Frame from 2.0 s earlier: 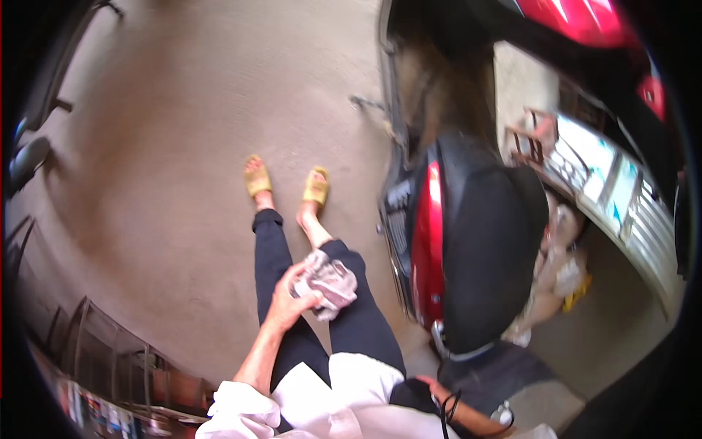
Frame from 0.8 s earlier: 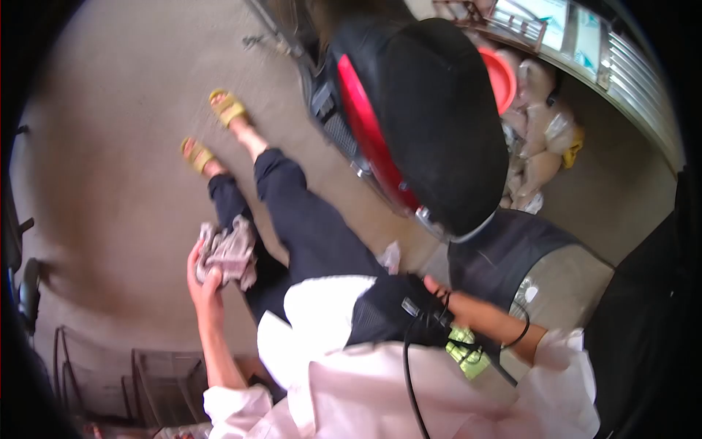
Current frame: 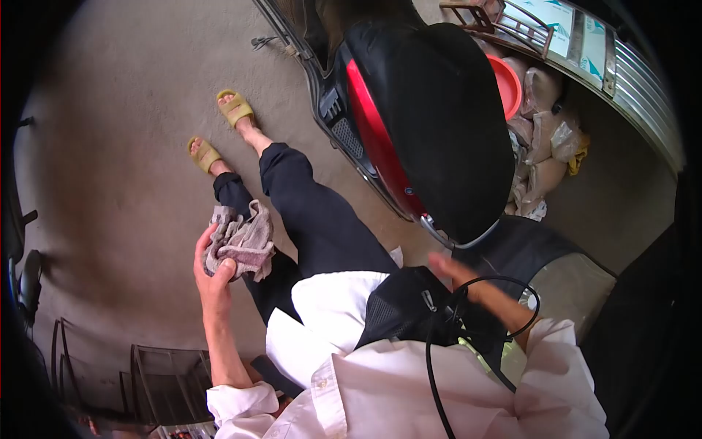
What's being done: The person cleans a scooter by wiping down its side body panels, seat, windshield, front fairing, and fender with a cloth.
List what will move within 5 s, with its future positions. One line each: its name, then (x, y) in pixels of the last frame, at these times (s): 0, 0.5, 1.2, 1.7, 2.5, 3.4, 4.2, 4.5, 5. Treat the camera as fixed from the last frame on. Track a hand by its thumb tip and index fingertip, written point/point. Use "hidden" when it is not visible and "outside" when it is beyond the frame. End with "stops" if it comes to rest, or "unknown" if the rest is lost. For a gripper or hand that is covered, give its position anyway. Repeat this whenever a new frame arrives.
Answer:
grey-pink cleaning cloth: (241, 243) (220, 235) (219, 235) (220, 224) (221, 326) (220, 372) (197, 367) (195, 343) (215, 246)
left hand: (230, 261)/(216, 224) (210, 256)/(199, 221) (208, 252)/(198, 217) (212, 244)/(201, 207) (217, 349)/(198, 317) (218, 399)/(193, 363) (195, 389)/(175, 355) (192, 366)/(175, 328) (175, 274)/(201, 221)
right hand: (441, 250)/(430, 253) (428, 296)/(412, 302) (428, 295)/(413, 299) (433, 284)/(420, 289) (406, 294)/(392, 271) (377, 329)/(361, 306) (344, 368)/(327, 340) (349, 363)/(333, 335) (225, 284)/(224, 224)

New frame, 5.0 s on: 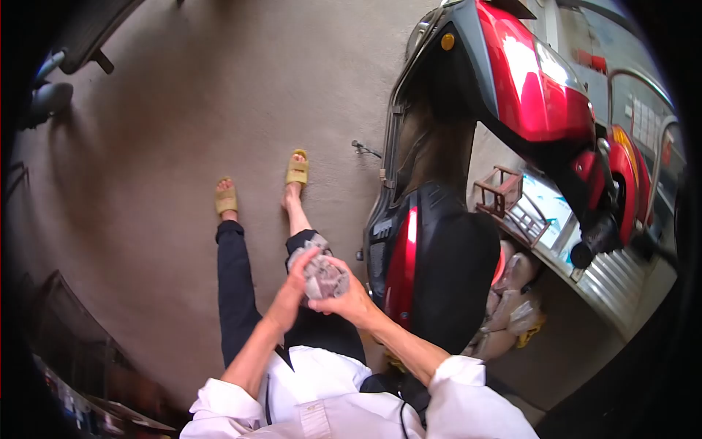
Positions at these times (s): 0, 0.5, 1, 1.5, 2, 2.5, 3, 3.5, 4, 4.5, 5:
grey-pink cleaning cloth: (324, 275) (433, 182) (415, 180) (403, 185) (431, 187) (423, 202) (411, 217) (450, 189) (408, 225) (499, 143) (439, 90)
left hand: (295, 274)/(317, 252) (311, 278)/(307, 266) (263, 283)/(257, 269) (259, 274)/(256, 263) (256, 273)/(254, 263) (253, 274)/(251, 265) (250, 279)/(248, 272) stops
right hand: (312, 306)/(322, 265) (438, 200)/(439, 184) (427, 184)/(420, 173) (403, 205)/(397, 194) (426, 209)/(429, 196) (439, 212)/(442, 198) (424, 238)/(423, 223) (450, 208)/(453, 196) (418, 232)/(420, 213) (505, 153)/(515, 142) (440, 111)/(435, 99)

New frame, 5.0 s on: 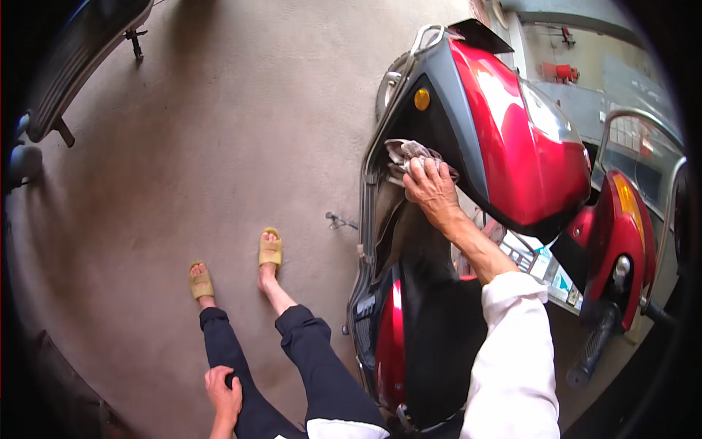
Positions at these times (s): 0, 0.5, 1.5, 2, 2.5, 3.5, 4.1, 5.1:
grey-pink cleaning cloth: (415, 161) (432, 219) (406, 137) (389, 227) (459, 196) (536, 238) (525, 235) (461, 299)
left hand: (233, 381)/(230, 373) (234, 377)/(231, 370) (236, 375)/(233, 368) (235, 374)/(232, 367) (230, 382)/(227, 376) (225, 393)/(222, 388) (225, 389)/(223, 385) (442, 320)/(427, 278)
right hand: (417, 186)/(410, 173) (430, 228)/(432, 220) (404, 152)/(398, 142) (403, 227)/(400, 211) (492, 227)/(490, 216) (535, 234)/(559, 222) (540, 245)/(550, 223) (473, 337)/(493, 296)

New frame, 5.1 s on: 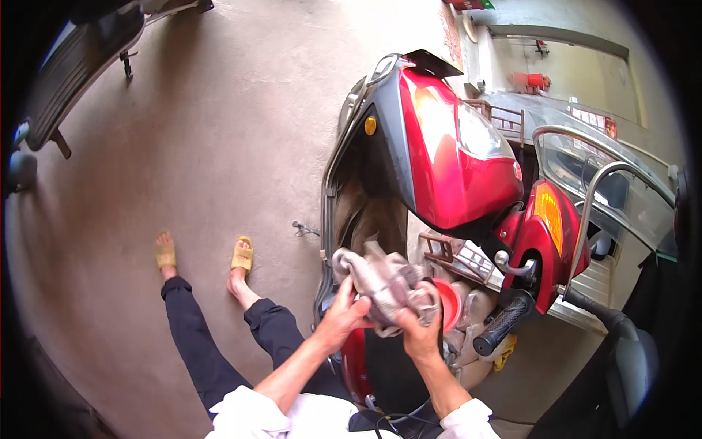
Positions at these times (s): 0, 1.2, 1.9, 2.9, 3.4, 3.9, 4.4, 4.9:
grey-pink cleaning cloth: (387, 285) (407, 274) (452, 225) (498, 258) (502, 226) (456, 179) (453, 163) (440, 194)
left hand: (367, 297)/(363, 270) (397, 235)/(420, 247) (458, 181)/(455, 195) (507, 245)/(500, 252) (538, 190)/(532, 190) (524, 204)/(534, 192) (521, 195)/(535, 186) (503, 219)/(509, 200)
right hand: (399, 315)/(417, 284) (536, 328)/(510, 319) (537, 318)/(527, 311) (558, 290)/(544, 296) stops

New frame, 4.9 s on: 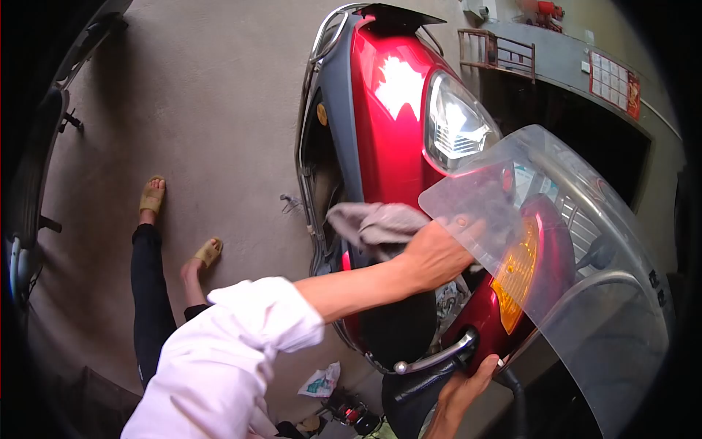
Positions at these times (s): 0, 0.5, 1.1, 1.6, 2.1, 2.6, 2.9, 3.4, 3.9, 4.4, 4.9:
grey-pink cleaning cloth: (389, 227) (355, 244) (441, 275) (455, 278) (444, 282) (428, 283) (398, 302) (390, 296) (362, 243) (390, 250) (366, 243)
left hand: (464, 263)/(478, 238) (423, 285)/(420, 277) (445, 290)/(456, 276) (508, 237)/(513, 225) (461, 300)/(466, 293) (467, 297)/(469, 277) (445, 322)/(460, 308) (441, 318)/(458, 304) (419, 273)/(434, 260) (443, 258)/(452, 247) (403, 271)/(407, 262)

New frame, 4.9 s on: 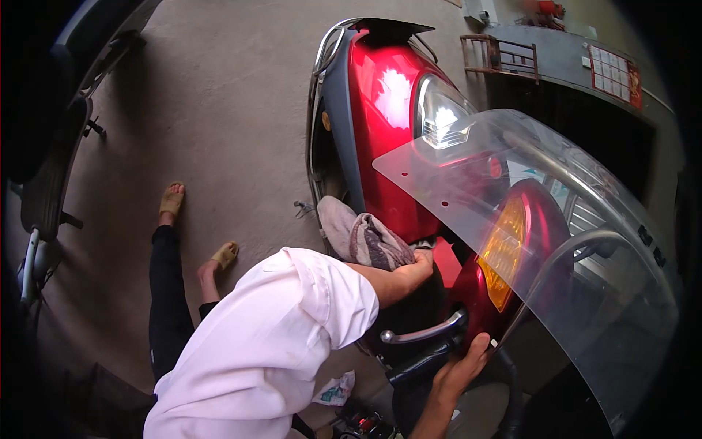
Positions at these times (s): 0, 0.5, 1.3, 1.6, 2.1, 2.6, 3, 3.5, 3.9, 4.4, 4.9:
grey-pink cleaning cloth: (370, 238) (344, 223) (389, 192) (411, 190) (383, 220) (426, 220) (380, 261) (394, 198) (385, 255) (415, 201) (431, 281)
left hand: (405, 264)/(409, 255) (417, 263)/(412, 257) (500, 194)/(497, 190) (503, 179)/(501, 170) (458, 229)/(463, 221) (509, 194)/(511, 202) (489, 232)/(491, 233) (496, 195)/(492, 193) (487, 227)/(487, 231) (510, 183)/(507, 190) (472, 232)/(484, 229)
right hand: (485, 336)/(492, 321) (485, 336)/(496, 321) (486, 337)/(476, 326) (486, 340)/(480, 325) (487, 335)/(489, 318) (488, 338)/(488, 319) (490, 337)/(492, 320) (487, 336)/(486, 320) (484, 334)/(489, 317) (479, 336)/(495, 324) (478, 333)/(496, 320)

